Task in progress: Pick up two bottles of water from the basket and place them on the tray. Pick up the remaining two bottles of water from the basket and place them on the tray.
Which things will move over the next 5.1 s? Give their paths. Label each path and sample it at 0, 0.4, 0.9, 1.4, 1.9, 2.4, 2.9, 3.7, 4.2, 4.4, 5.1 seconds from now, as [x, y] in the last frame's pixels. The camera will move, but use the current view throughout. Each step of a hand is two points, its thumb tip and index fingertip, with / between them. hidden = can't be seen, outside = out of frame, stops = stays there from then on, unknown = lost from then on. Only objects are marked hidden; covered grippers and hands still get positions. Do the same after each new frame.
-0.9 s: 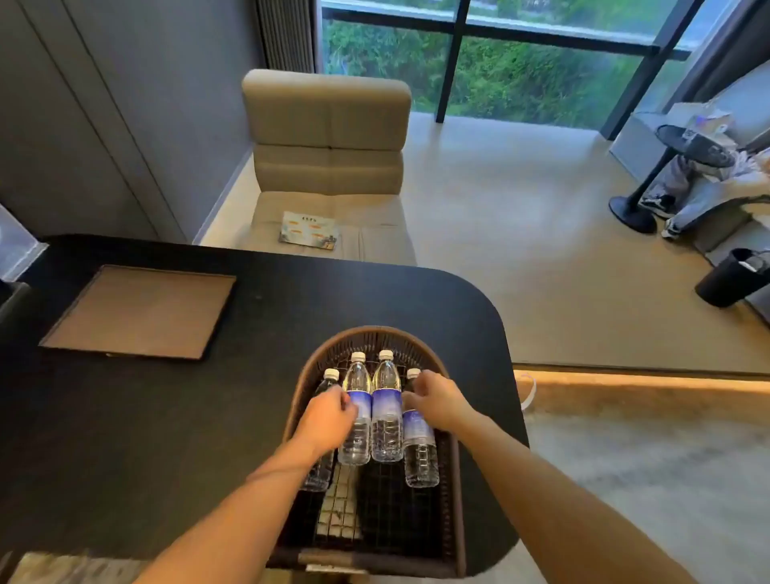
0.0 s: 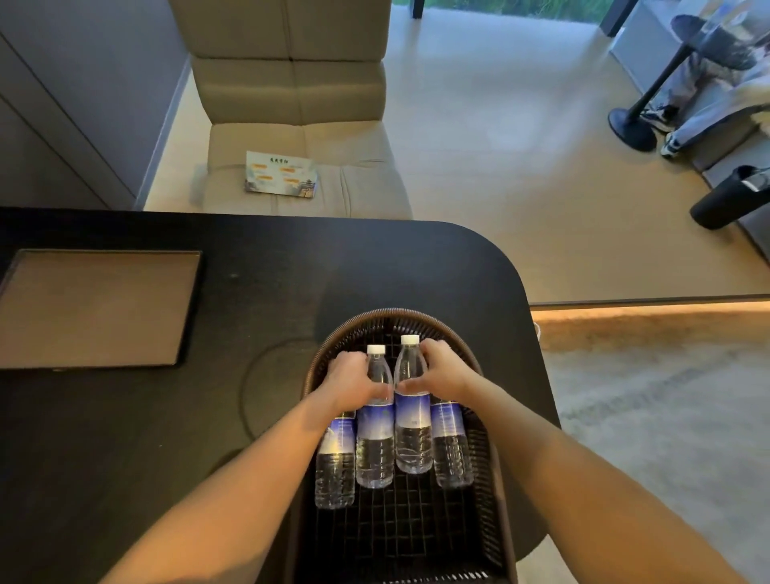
clear water bottle with blue label: [375, 419] [375, 446] [301, 466] [91, 409] outside outside [6, 240] [10, 247] stops
clear water bottle with blue label: [413, 407] [420, 445] [367, 472] [172, 403] [60, 309] [38, 251] [36, 237] stops
left hand: [392, 393]/[377, 377] [392, 449]/[382, 399] [315, 495]/[289, 421] [81, 427]/[32, 371] outside outside outside outside [143, 500]/[149, 474] [234, 507]/[237, 474] [376, 410]/[335, 384]
right hand: [399, 388]/[413, 360] [409, 448]/[420, 408] [346, 494]/[376, 423] [126, 429]/[155, 363] [8, 320]/[24, 279] outside/[4, 217] outside [65, 346]/[96, 314] [231, 479]/[259, 453] [318, 500]/[348, 466] [416, 413]/[439, 396]

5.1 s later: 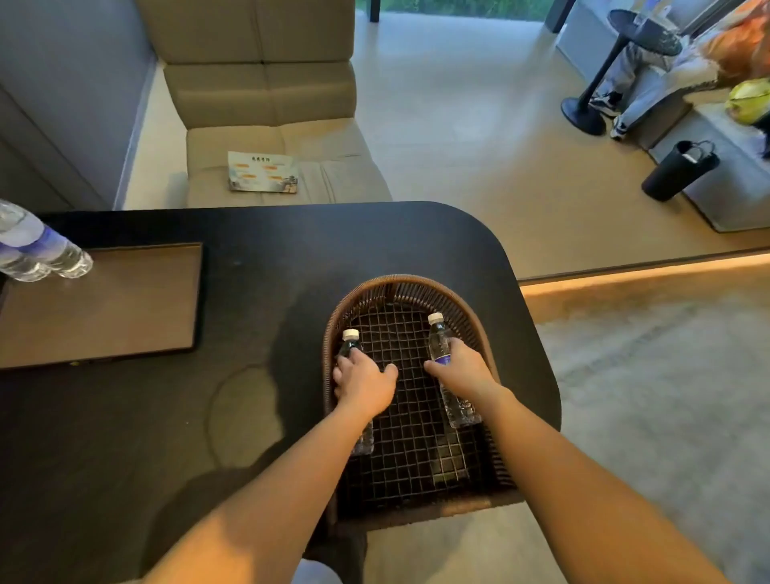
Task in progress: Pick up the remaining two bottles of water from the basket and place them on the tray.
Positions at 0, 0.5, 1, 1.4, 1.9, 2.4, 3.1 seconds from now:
clear water bottle with blue label: [357, 393] [387, 400] [391, 401] [388, 411] [277, 387] [56, 362] outside
clear water bottle with blue label: [450, 371] [430, 385] [437, 387] [442, 404] [364, 363] [168, 336] [59, 293]
left hand: [389, 364]/[348, 348] [400, 360]/[381, 357] [410, 376]/[395, 358] [405, 419]/[392, 382] [280, 420]/[251, 360] [27, 376]/outside outside
right hand: [426, 363]/[444, 348] [410, 356]/[422, 349] [425, 371]/[434, 349] [426, 422]/[438, 385] [319, 417]/[343, 356] [76, 367]/[106, 305] outside

